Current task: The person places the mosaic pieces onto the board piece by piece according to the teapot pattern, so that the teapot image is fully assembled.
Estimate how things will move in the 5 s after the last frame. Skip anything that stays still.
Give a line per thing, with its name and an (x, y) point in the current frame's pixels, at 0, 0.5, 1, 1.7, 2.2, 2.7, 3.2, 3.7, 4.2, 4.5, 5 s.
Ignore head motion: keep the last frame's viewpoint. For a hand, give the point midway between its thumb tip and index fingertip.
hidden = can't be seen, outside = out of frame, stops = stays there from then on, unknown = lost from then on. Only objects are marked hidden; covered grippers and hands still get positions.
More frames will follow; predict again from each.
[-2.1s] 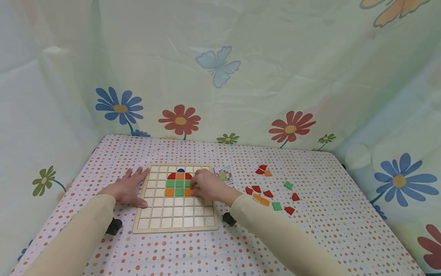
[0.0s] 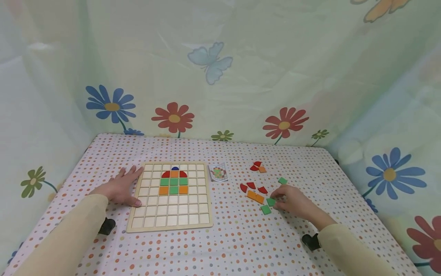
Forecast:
green square tile: (271, 202) (271, 202) (255, 196) (202, 197) (189, 197) (183, 199) stops
right hand: (282, 203) (283, 203) (266, 198) (214, 198) (200, 199) (195, 201) (195, 201) (207, 192) (258, 178) (284, 175) (295, 183)

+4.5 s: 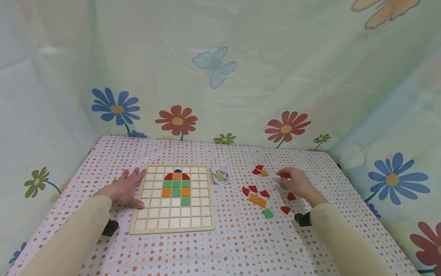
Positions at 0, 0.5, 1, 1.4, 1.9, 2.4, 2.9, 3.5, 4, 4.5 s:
green square tile: (284, 184) (284, 184) (283, 185) (276, 183) (226, 187) (184, 196) (169, 200) (165, 201) stops
right hand: (286, 178) (297, 187) (296, 187) (287, 185) (239, 188) (197, 198) (182, 204) (180, 205) (181, 199) (221, 189)

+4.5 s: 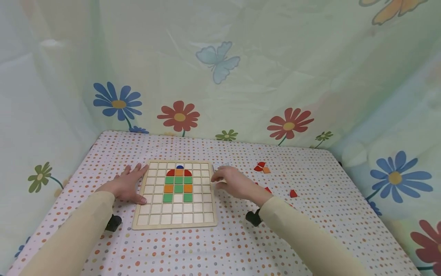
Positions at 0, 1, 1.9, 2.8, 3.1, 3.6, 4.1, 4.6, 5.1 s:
green square tile: (270, 209) (270, 209) (241, 204) (186, 206) (180, 208) stops
right hand: (223, 186) (280, 211) (252, 205) (198, 209) (193, 211) (191, 211) (190, 211) (197, 205) (229, 192)

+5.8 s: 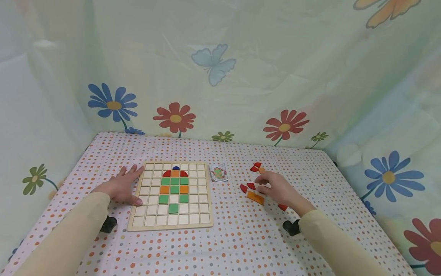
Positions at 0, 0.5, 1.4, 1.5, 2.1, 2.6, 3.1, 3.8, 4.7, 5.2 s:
orange square tile: (259, 199) (259, 199) (259, 199) (260, 199) (259, 199) (247, 199) (216, 201) (186, 208) stops
right hand: (265, 188) (271, 198) (272, 203) (272, 202) (272, 202) (259, 201) (228, 202) (199, 210) stops

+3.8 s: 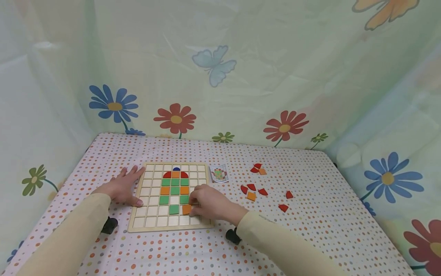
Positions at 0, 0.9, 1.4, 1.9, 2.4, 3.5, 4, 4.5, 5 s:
orange square tile: (252, 196) (252, 196) (252, 196) (251, 196) (251, 196) (250, 199) (233, 198) (204, 199) (184, 203)
right hand: (200, 211) (197, 212) (199, 210) (233, 197) (261, 194) (262, 200) (245, 199) (217, 200) (196, 204)

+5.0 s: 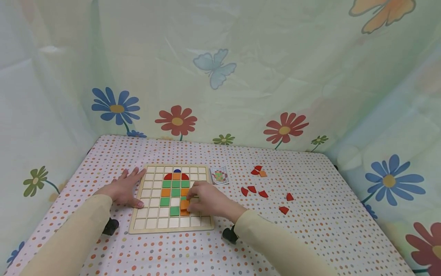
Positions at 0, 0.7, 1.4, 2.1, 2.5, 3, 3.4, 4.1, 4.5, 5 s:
orange square tile: (185, 205) (165, 212) stops
right hand: (197, 206) (179, 215) (177, 215) (182, 211) (214, 188) (260, 169) (273, 170) (274, 175) (275, 179) (269, 179)

